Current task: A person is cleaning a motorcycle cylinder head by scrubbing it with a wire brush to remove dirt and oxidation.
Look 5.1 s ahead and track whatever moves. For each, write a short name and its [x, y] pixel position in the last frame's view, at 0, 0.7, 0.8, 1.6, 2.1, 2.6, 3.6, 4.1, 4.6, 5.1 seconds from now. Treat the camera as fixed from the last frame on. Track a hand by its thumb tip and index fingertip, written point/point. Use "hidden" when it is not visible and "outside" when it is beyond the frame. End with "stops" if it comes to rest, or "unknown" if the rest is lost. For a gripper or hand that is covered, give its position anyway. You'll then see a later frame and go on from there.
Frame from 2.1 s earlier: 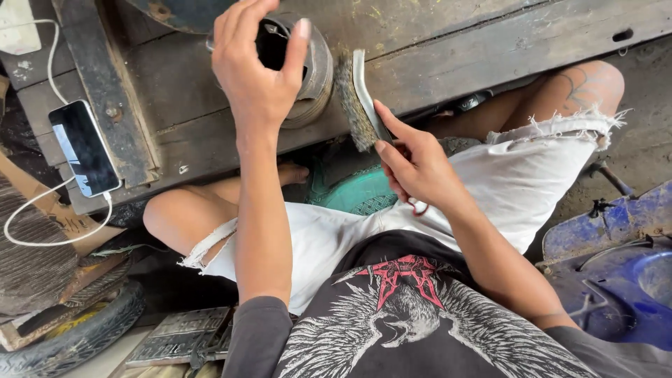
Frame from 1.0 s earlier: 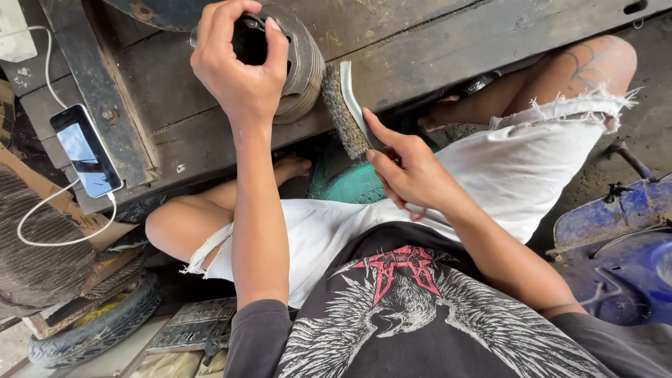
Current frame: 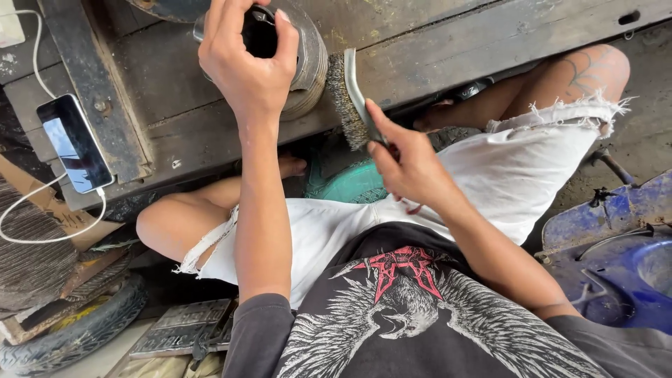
wire brush with red handle: [368, 126] [369, 130] [366, 120] [359, 129] [362, 120] [363, 122] [365, 121] [365, 119] [362, 119] [362, 112]
right hand: [373, 146]/[367, 101] [380, 151]/[368, 104] [373, 143]/[365, 95] [362, 154]/[362, 103] [368, 146]/[363, 95] [369, 149]/[362, 96] [371, 149]/[363, 93] [372, 148]/[363, 94] [367, 147]/[360, 95] [371, 140]/[363, 88]

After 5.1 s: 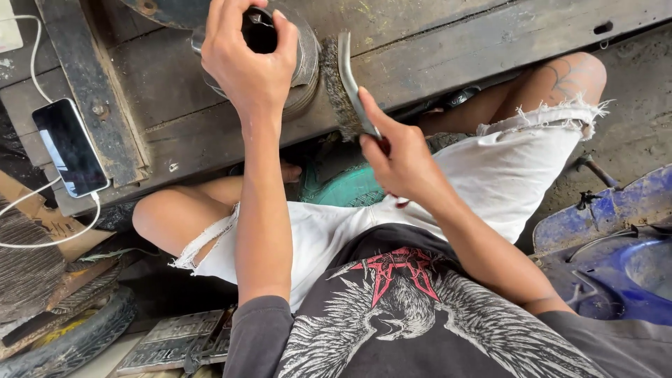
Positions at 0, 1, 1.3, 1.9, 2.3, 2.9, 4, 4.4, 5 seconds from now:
wire brush with red handle: [359, 113] [350, 97] [349, 84] [337, 86] [353, 76] [342, 80] [351, 71] [350, 82] [351, 77]
right hand: [367, 140]/[359, 90] [350, 118]/[356, 71] [352, 105]/[355, 57] [344, 101]/[347, 51] [356, 99]/[362, 46] [349, 99]/[347, 53] [354, 96]/[357, 48] [353, 103]/[358, 59] [353, 106]/[357, 49]

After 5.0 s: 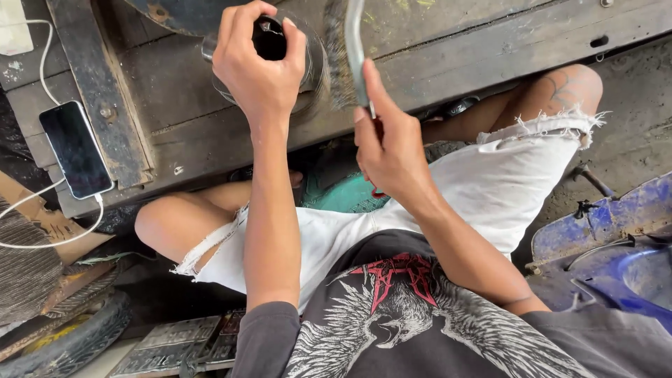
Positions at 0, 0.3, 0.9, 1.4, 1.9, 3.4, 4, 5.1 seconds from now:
wire brush with red handle: [359, 86] [346, 86] [369, 72] [364, 71] [354, 83] [346, 61] [346, 70] [356, 139]
right hand: [361, 114]/[365, 60] [347, 110]/[353, 65] [369, 101]/[383, 47] [361, 98]/[376, 49] [352, 108]/[365, 64] [347, 85]/[354, 37] [349, 99]/[356, 54] [358, 157]/[359, 115]

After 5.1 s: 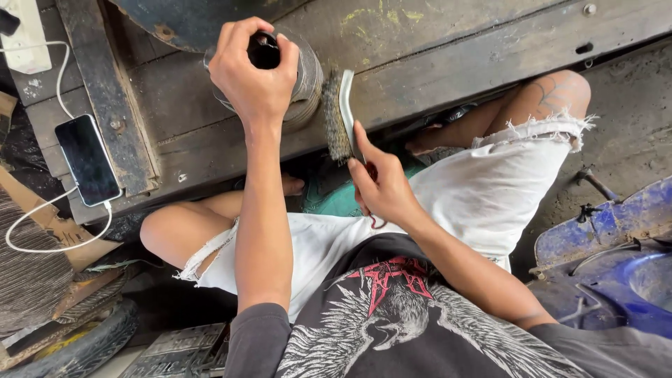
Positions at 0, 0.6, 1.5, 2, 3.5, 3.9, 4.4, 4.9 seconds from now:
wire brush with red handle: [351, 145] [348, 99] [342, 77] [375, 141] [351, 134] [350, 76] [347, 77] [350, 88]
finned metal motorcycle cylinder: [271, 78] [275, 77] [275, 82] [289, 80] [279, 80] stops
left hand: [278, 36]/[275, 35] [280, 36]/[276, 33] [278, 39]/[277, 37] [290, 46]/[289, 38] stops
right hand: [353, 163]/[353, 122] [350, 118]/[351, 76] [346, 95]/[345, 53] [382, 154]/[386, 117] [354, 158]/[355, 111] [358, 106]/[350, 54] [352, 106]/[351, 52] [350, 113]/[351, 62]

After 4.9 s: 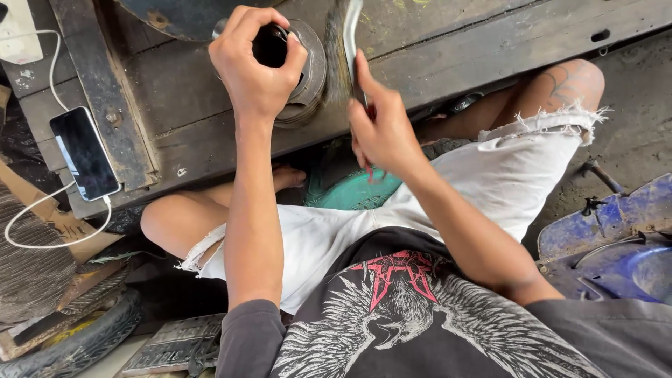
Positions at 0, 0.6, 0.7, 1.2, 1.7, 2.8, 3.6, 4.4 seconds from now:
wire brush with red handle: [353, 79] [351, 126] [352, 115] [354, 113] [369, 82] [358, 76] [365, 71] [377, 125]
finned metal motorcycle cylinder: [277, 71] [276, 72] [277, 73] [277, 72] [289, 76] [294, 52] [285, 68] [274, 76]
right hand: [354, 106]/[354, 52] [355, 152]/[356, 98] [353, 141]/[355, 88] [357, 143]/[356, 86] [371, 104]/[375, 48] [366, 92]/[356, 48] [362, 93]/[363, 40] [398, 142]/[385, 107]

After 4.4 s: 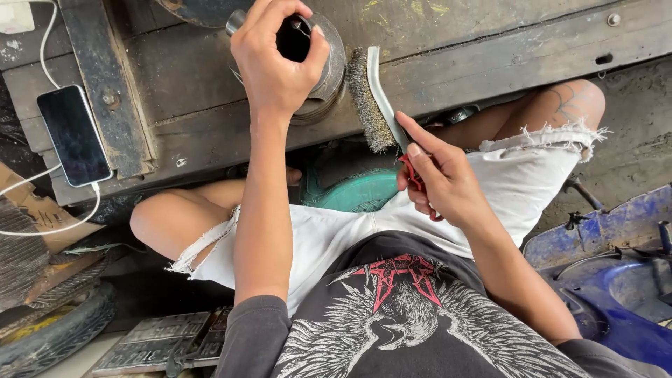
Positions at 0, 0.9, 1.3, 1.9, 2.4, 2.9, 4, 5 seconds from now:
wire brush with red handle: [392, 128] [387, 108] [382, 112] [380, 130] [381, 129] [381, 121] [373, 91] [380, 129]
left hand: [314, 28]/[309, 22] [313, 29]/[306, 24] [314, 29]/[307, 23] [314, 27]/[309, 24] [312, 27]/[307, 24] [312, 28]/[305, 25] [312, 25]/[307, 23] [139, 117]/[71, 127]
right hand: [412, 147]/[400, 111] [402, 127]/[391, 95] [395, 135]/[387, 102] [392, 156]/[384, 118] [392, 156]/[385, 120] [390, 148]/[383, 112] [377, 111]/[376, 74] [388, 151]/[384, 115]

